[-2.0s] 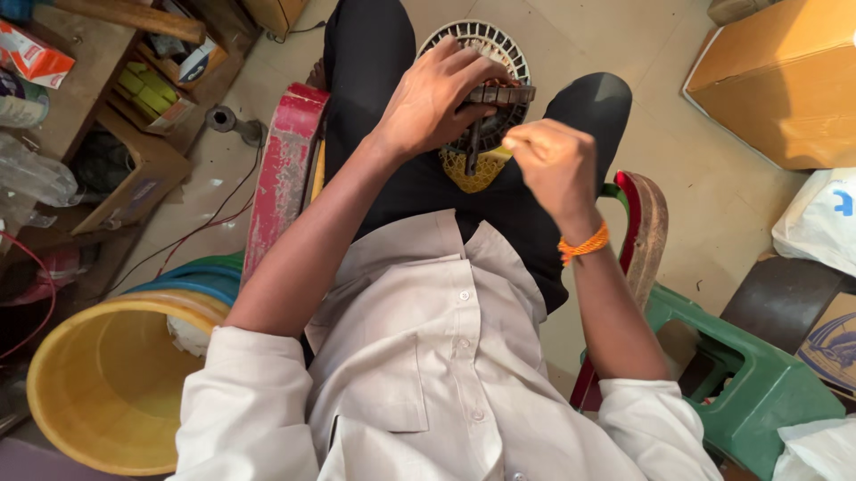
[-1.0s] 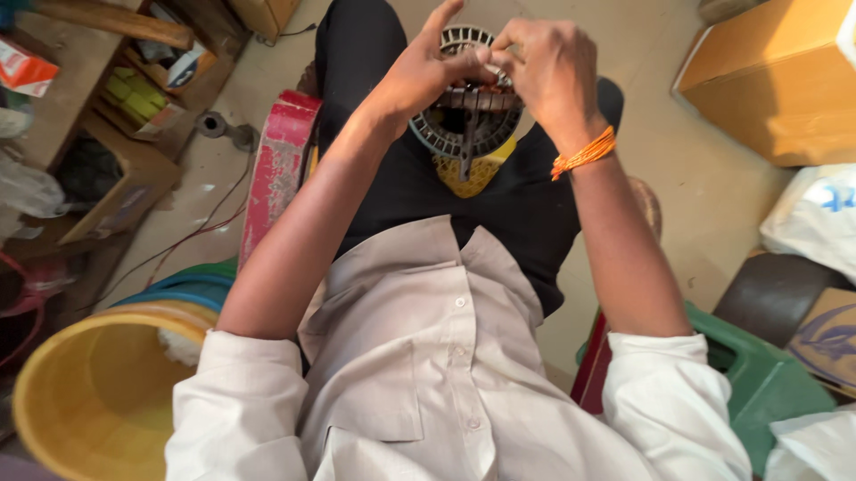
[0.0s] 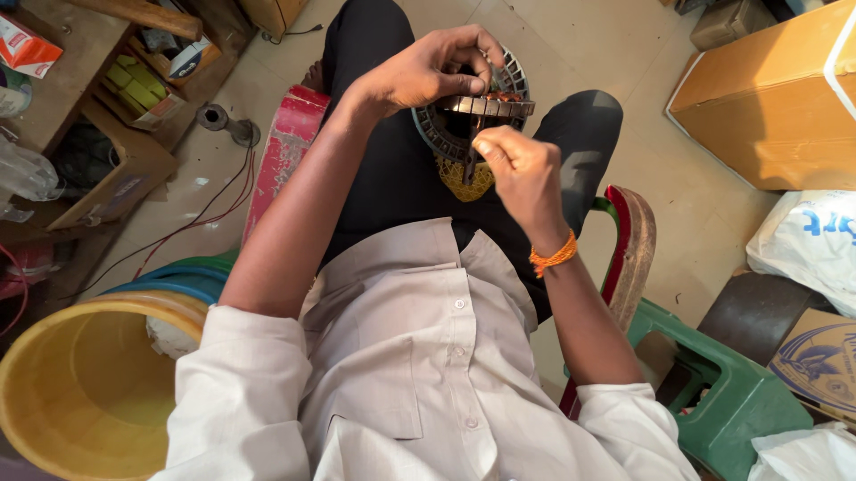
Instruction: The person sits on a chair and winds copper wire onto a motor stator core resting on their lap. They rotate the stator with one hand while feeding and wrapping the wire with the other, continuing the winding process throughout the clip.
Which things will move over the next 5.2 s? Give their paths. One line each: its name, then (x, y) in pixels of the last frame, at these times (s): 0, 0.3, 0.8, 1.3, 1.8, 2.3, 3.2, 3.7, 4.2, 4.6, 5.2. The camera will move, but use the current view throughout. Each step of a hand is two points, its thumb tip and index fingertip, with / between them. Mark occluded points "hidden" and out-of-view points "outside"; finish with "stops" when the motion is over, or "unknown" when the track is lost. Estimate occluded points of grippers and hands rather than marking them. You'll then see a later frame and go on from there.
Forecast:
thin copper wire: (477, 128) (489, 149) (508, 102) (496, 74) (490, 112) (479, 136) (515, 87) (496, 80) (478, 136) (506, 133) (510, 83)
left hand: (482, 92)/(500, 66) (495, 133)/(511, 85) (487, 126)/(500, 97) (494, 72)/(472, 2) (486, 94)/(511, 51) (498, 90)/(504, 69) (489, 127)/(495, 94) (497, 85)/(495, 11) (489, 99)/(507, 61) (488, 124)/(499, 90) (479, 126)/(486, 93)
right hand: (481, 142)/(482, 141) (503, 158)/(501, 160) (525, 106)/(525, 106) (503, 67)/(513, 63) (493, 122)/(506, 122) (476, 154)/(482, 161) (525, 79)/(526, 77) (504, 66)/(515, 65) (483, 147)/(492, 150) (520, 140)/(522, 136) (517, 66)/(521, 63)

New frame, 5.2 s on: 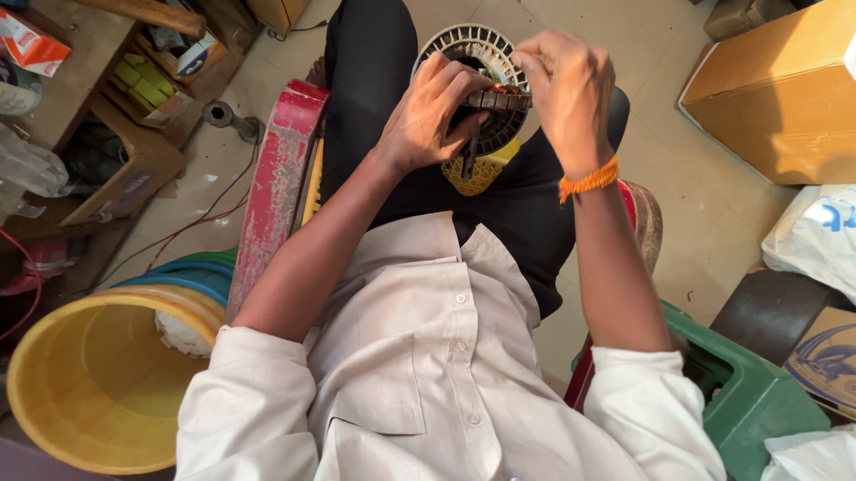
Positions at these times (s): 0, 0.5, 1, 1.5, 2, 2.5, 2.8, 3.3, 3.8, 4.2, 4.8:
thin copper wire: (512, 72) (507, 67) (491, 109) (476, 112) (476, 136) (516, 111) (505, 86) (490, 53) (490, 96) (479, 133) (510, 89)
left hand: (482, 118)/(488, 84) (509, 67)/outside (502, 81)/(529, 15) (480, 88)/(504, 28) (486, 119)/(499, 67) (491, 116)/(498, 81) (489, 114)/(500, 80) (485, 72)/(467, 1) (488, 84)/outside (486, 116)/(504, 57) (484, 113)/(493, 82)
right hand: (519, 55)/(523, 51) (512, 51)/(521, 44) (493, 118)/(503, 121) (482, 117)/(485, 116) (482, 144)/(482, 143) (535, 117)/(534, 116) (519, 82)/(520, 81) (492, 44)/(509, 39) (497, 107)/(506, 105) (485, 139)/(493, 142) (530, 94)/(533, 96)

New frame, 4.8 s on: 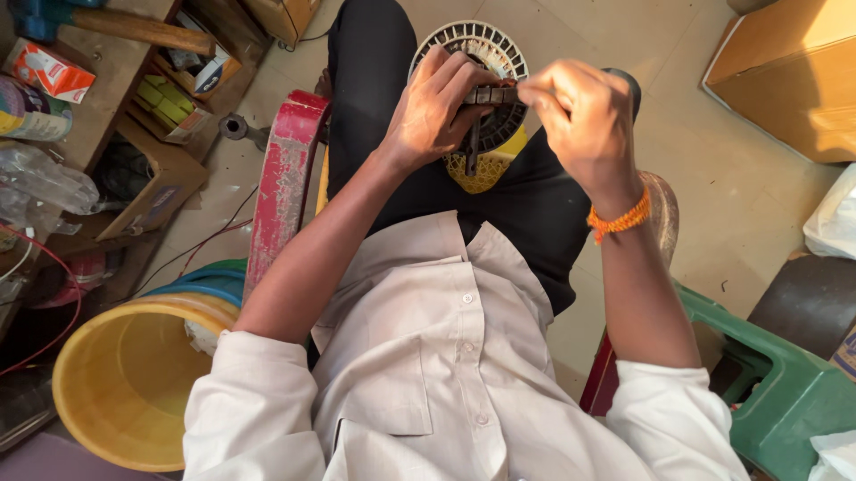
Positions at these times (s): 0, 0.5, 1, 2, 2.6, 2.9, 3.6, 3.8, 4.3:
thin copper wire: (512, 86) (502, 54) (487, 98) (505, 81) (491, 59) (484, 86) (498, 148) (517, 119) (496, 65)
left hand: (489, 111)/(496, 79) (505, 56)/outside (485, 85)/(511, 12) (485, 111)/(489, 76) (492, 60)/outside (503, 73)/outside (489, 117)/(498, 72) (485, 113)/(493, 76) (481, 81)/outside
right hand: (533, 90)/(536, 91) (502, 50)/(508, 42) (494, 111)/(502, 113) (524, 80)/(525, 80) (495, 48)/(505, 40) (489, 90)/(504, 90) (511, 143)/(522, 145) (535, 128)/(541, 129) (506, 48)/(509, 47)

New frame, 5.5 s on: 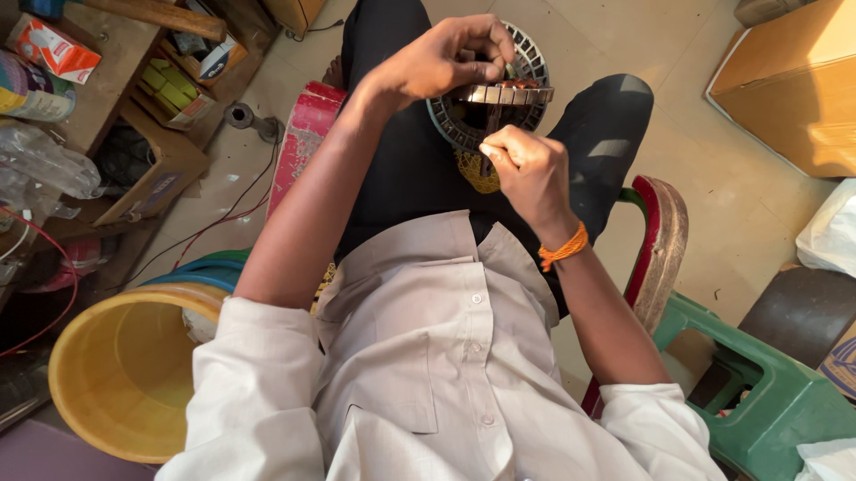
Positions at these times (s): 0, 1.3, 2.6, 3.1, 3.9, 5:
metal motor stator core with shaft: (503, 94) (498, 94) (483, 80) (495, 80) stops
thin copper wire: (488, 131) (512, 63) (487, 111) (469, 118) hidden (460, 146)
left hand: (505, 73)/(517, 60) (517, 71)/outside (507, 88)/(509, 41) (346, 48)/outside (305, 234)/(250, 203) (295, 243)/(251, 209)
right hand: (491, 140)/(497, 145) (517, 52)/(526, 45) (498, 129)/(498, 133) (471, 131)/(476, 130) (455, 158)/(457, 158) (462, 160)/(457, 155)

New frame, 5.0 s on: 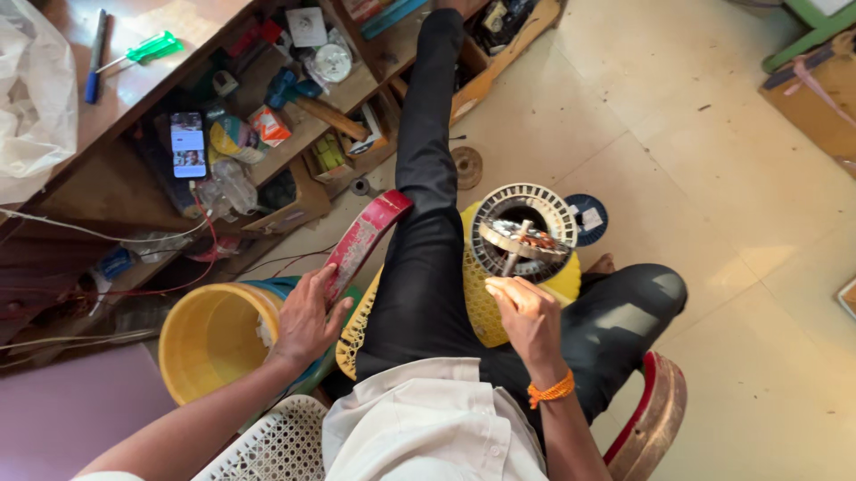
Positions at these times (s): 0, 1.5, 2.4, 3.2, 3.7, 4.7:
metal motor stator core with shaft: (523, 240) (534, 242) (542, 249) stops
thin copper wire: (496, 274) (511, 270) (579, 255) (572, 215) (548, 245) (566, 250)
left hand: (350, 300)/(331, 265) (535, 258)/(543, 226) (543, 255)/(541, 233) (552, 262)/(552, 209) (553, 238)/(576, 177) (542, 260)/(546, 233)
right hand: (494, 285)/(492, 280) (506, 284)/(510, 280) (591, 265)/(592, 266) (582, 204)/(584, 204) (556, 251)/(562, 255) (579, 252)/(586, 257)

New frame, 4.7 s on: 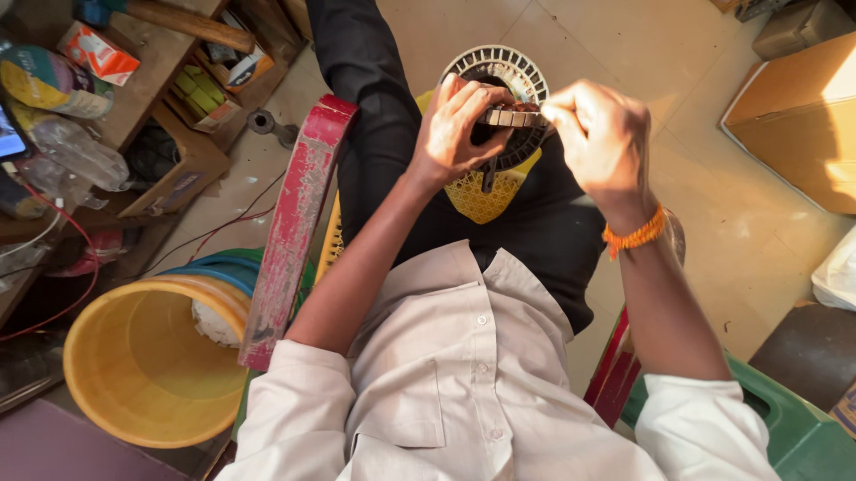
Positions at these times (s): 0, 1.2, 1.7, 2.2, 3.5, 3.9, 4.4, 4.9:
thin copper wire: (535, 108) (494, 132) (490, 140) (532, 137) (508, 158) (536, 128) (509, 88) (505, 126)
left hand: (505, 133)/(507, 98) (500, 98)/(517, 66) (489, 99)/(502, 71) (499, 134)/(510, 106) (512, 145)/(516, 91) (505, 136)/(513, 101) (495, 136)/(478, 33) (510, 105)/(525, 81)
right hand: (550, 106)/(558, 110) (497, 138)/(502, 142) (497, 159)/(499, 161) (548, 139)/(552, 141) (508, 162)/(514, 162) (556, 126)/(556, 128) (517, 74)/(522, 69) (511, 132)/(518, 128)

